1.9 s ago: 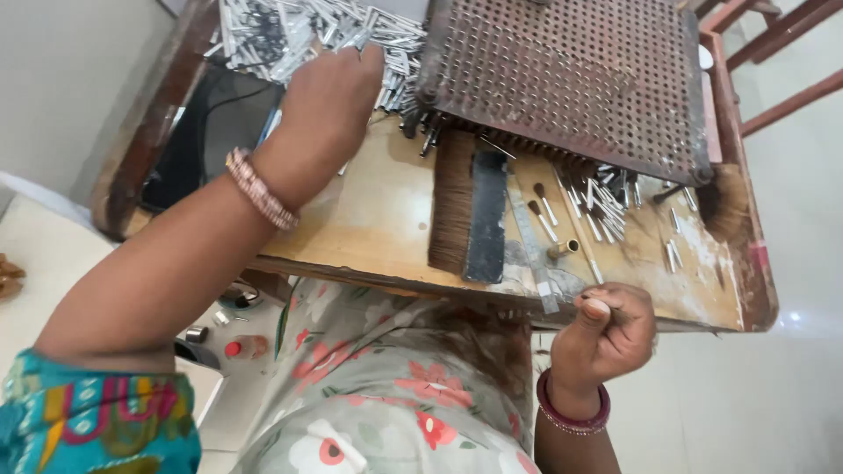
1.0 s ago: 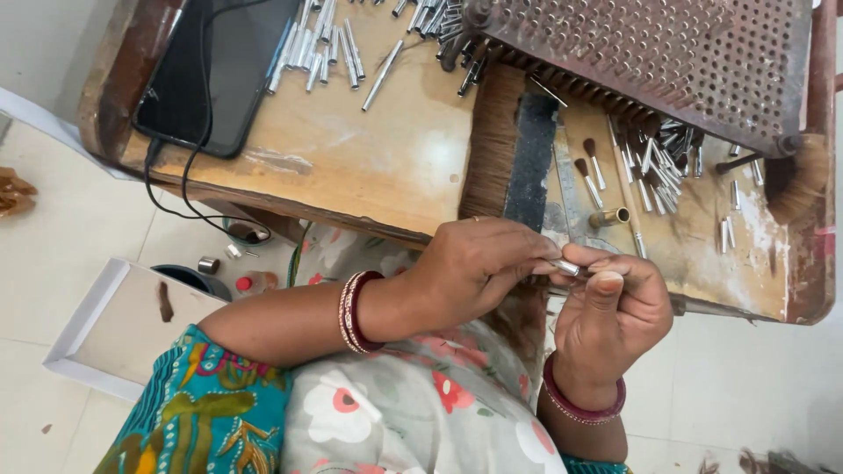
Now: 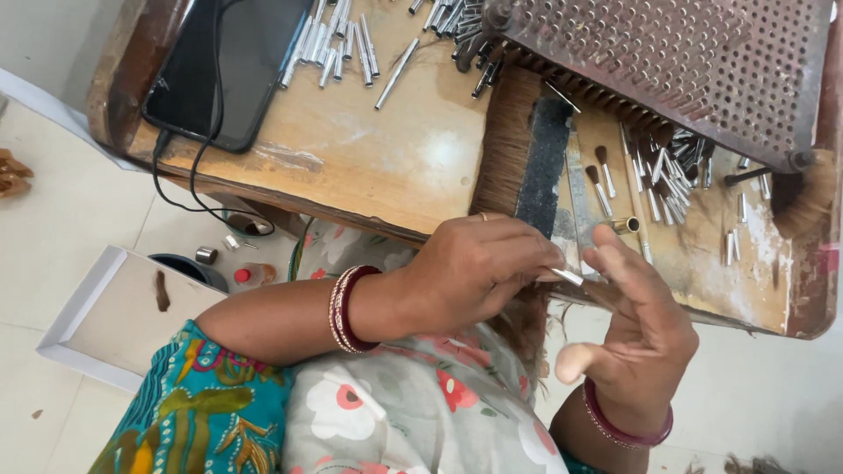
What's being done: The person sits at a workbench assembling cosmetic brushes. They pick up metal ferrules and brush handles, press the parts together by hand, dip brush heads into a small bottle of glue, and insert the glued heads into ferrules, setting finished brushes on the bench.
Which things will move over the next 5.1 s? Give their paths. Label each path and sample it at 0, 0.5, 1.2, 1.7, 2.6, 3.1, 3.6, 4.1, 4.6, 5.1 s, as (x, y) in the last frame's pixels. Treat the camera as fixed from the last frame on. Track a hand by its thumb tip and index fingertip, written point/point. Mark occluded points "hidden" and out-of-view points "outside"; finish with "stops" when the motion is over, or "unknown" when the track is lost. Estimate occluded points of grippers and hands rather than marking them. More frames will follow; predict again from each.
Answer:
silver metal ferrule: (568, 276) (546, 286) (620, 269) (552, 213) (487, 210) (480, 235) (526, 296) (490, 295) (513, 283) (609, 271)
brown bristle tuft: (599, 292) (563, 291) hidden hidden hidden (476, 217) (492, 232) (508, 247) (525, 264) (612, 251)
wooden stick with metal tip: (635, 198) (635, 198) (635, 198) (655, 192) (571, 272) (665, 204) (644, 195) stops
left hand: (539, 274)/(555, 259) (550, 286)/(553, 270) (546, 274)/(554, 268) (521, 214)/(524, 209) (512, 197)/(520, 201) (533, 226)/(521, 227) (560, 286)/(550, 272) (542, 257)/(537, 266) (561, 293)/(557, 288) (560, 340)/(551, 311)
right hand: (578, 295)/(603, 272) (580, 379)/(611, 259) (555, 300)/(560, 281) (672, 250)/(681, 261) (600, 321)/(610, 318) (672, 259)/(685, 256) (562, 300)/(569, 281) (549, 311)/(560, 294) (548, 304)/(563, 299) (630, 319)/(639, 314)

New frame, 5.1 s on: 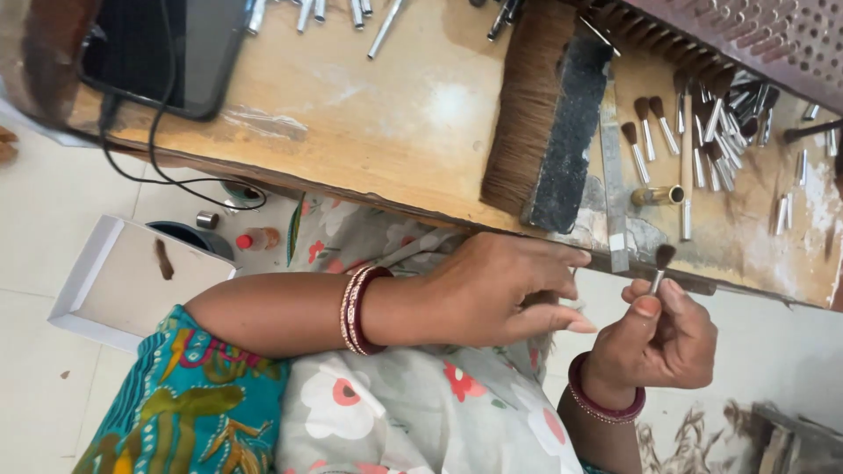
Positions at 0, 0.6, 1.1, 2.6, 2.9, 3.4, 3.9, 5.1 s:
silver metal ferrule: (657, 280) (626, 258) (754, 106) (754, 106) hidden hidden hidden hidden
brown bristle tuft: (664, 255) (624, 238) (738, 80) (738, 80) hidden hidden hidden hidden
brown bristle tuft: hidden hidden hidden hidden hidden hidden (522, 174) (616, 243)
left hand: (573, 326)/(564, 292) (541, 313)/(528, 304) (617, 374)/(646, 318) (648, 275)/(669, 239) (561, 225)/(569, 192) (556, 242)/(567, 108) (499, 156)/(486, 83) (600, 254)/(582, 247)
right hand: (654, 300)/(664, 293) (621, 293)/(620, 288) (777, 152)/(836, 135) (776, 138)/(815, 135) (734, 226)/(733, 234) (557, 220)/(580, 202) (530, 190)/(538, 186) (600, 265)/(620, 237)

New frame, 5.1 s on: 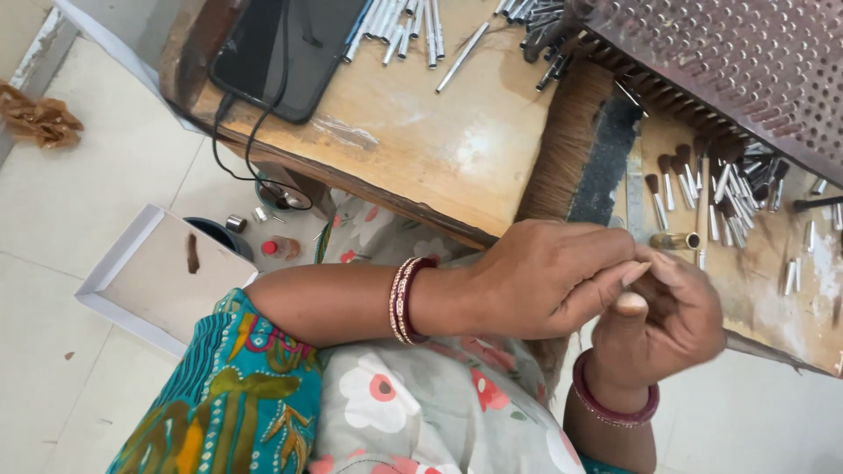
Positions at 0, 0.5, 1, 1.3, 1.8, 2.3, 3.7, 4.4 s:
small brass cylinder cup: (674, 241) (674, 241) (694, 245) (704, 247) (718, 250) (705, 243) stops
brown bristle tuft: (643, 273) (717, 248) (716, 249) (715, 249) (713, 249) (707, 250) (710, 284) hidden
left hand: (630, 278)/(614, 272) (695, 255)/(740, 165) (667, 254)/(750, 197) (676, 256)/(759, 172) (610, 165)/(588, 166) (555, 153)/(543, 136) (688, 276)/(687, 240) (682, 287)/(657, 286)
right hand: (627, 291)/(644, 270) (745, 253)/(735, 255) (699, 249)/(700, 260) (636, 289)/(715, 232) (670, 234)/(698, 243) (655, 234)/(682, 237) (758, 309)/(716, 300) (681, 286)/(679, 285)

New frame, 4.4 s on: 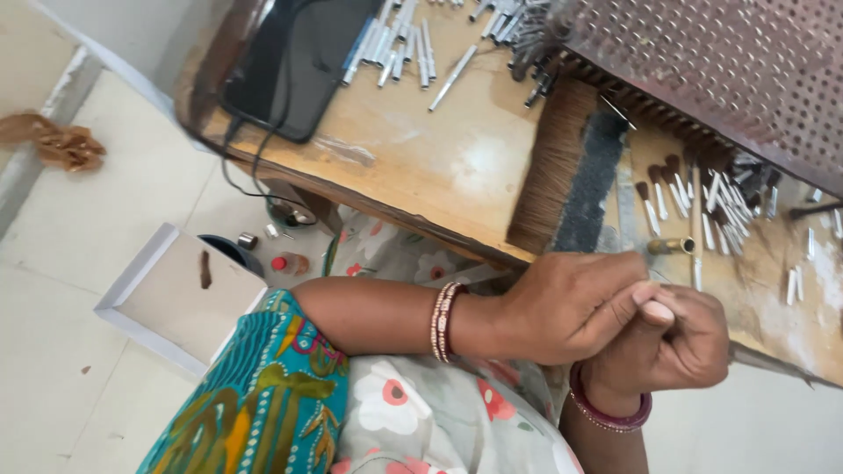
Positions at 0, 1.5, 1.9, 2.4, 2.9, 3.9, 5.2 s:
wooden stick with metal tip: (695, 225) (695, 225) (695, 225) (695, 225) (695, 225) (695, 225) (728, 240)
brown bristle tuft: hidden (655, 311) (620, 305) (619, 317) hidden hidden hidden
silver metal ferrule: hidden (600, 333) (604, 301) (605, 312) (599, 307) (610, 324) (553, 211)
left hand: (647, 297)/(626, 297) (604, 340)/(598, 337) (581, 298)/(589, 285) (583, 311)/(591, 301) (583, 310)/(595, 300) (584, 324)/(599, 311) (545, 213)/(547, 217)
right hand: (649, 297)/(649, 296) (670, 319)/(662, 310) (650, 325)/(631, 305) (627, 321)/(631, 312) (606, 375)/(656, 297) (620, 335)/(637, 312) (725, 306)/(738, 306)

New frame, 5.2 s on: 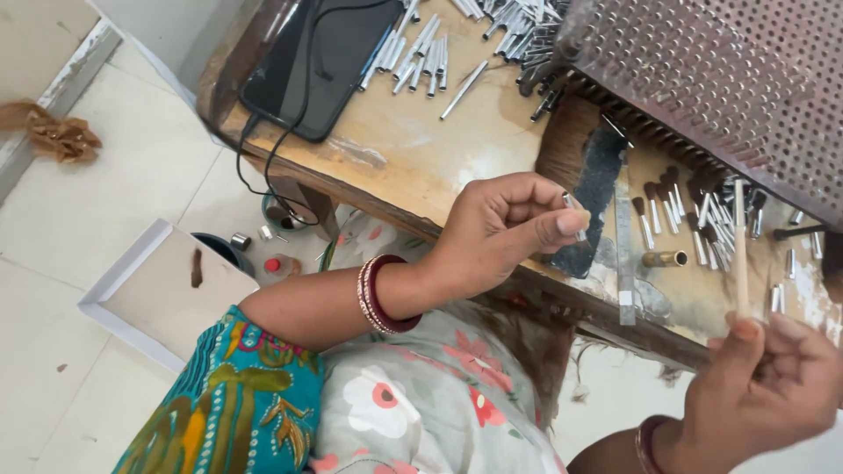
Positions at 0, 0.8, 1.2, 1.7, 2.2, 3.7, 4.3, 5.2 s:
wooden stick with metal tip: (740, 255) (609, 289) (685, 241) stops
brown bristle tuft: hidden hidden (584, 251) hidden hidden (627, 333) (750, 234) hidden
silver metal ferrule: (574, 216) (568, 216) (591, 264) (606, 325) (588, 327) (627, 352) (745, 259) hidden
left hand: (567, 216)/(567, 221) (563, 218)/(556, 228) (588, 281)/(572, 277) (602, 303)/(601, 300) (589, 287)/(582, 294) (561, 361)/(551, 352) (577, 316)/(553, 308) (533, 257)/(538, 231)
right hand: (735, 320)/(747, 321) (630, 351)/(645, 350) (671, 317)/(688, 304) (597, 338)/(602, 321) (586, 352)/(593, 337) (632, 360)/(632, 360) (737, 311)/(748, 305) (553, 250)/(569, 258)

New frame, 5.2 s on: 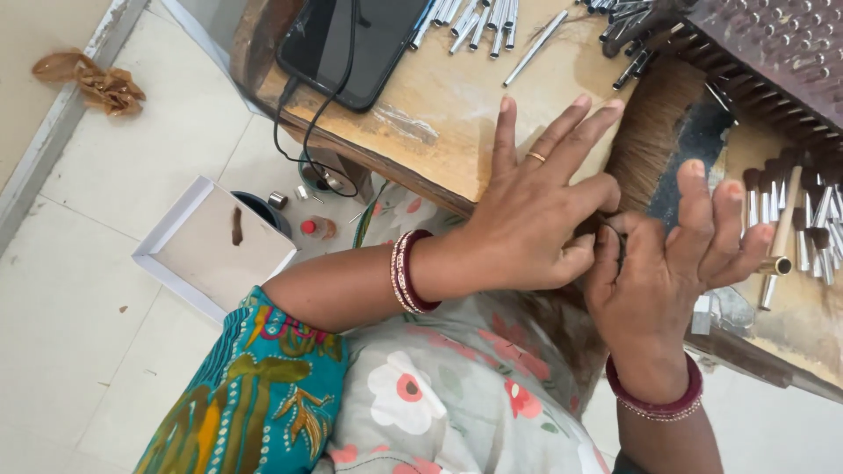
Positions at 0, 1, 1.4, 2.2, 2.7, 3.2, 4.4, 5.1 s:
small brass cylinder cup: (772, 266) (772, 266) (772, 266) (765, 262) (761, 261) (750, 280) (748, 266) (772, 257)
brown bristle tuft: (605, 221) (694, 323) (789, 273) (776, 268) (769, 265) (759, 291) (775, 270) (786, 322)
left hand: (584, 236)/(593, 207) (670, 311)/(662, 301) (748, 261)/(812, 172) (734, 278)/(842, 230) (718, 219)/(753, 148) (628, 165)/(613, 145) (624, 177)/(608, 161) (768, 325)/(734, 307)
right hand: (605, 227)/(622, 236) (667, 324)/(676, 302) (809, 296)/(791, 287) (760, 277)/(763, 259) (719, 258)/(735, 264) (709, 270)/(731, 276) (758, 259)/(768, 264) (813, 349)/(764, 340)

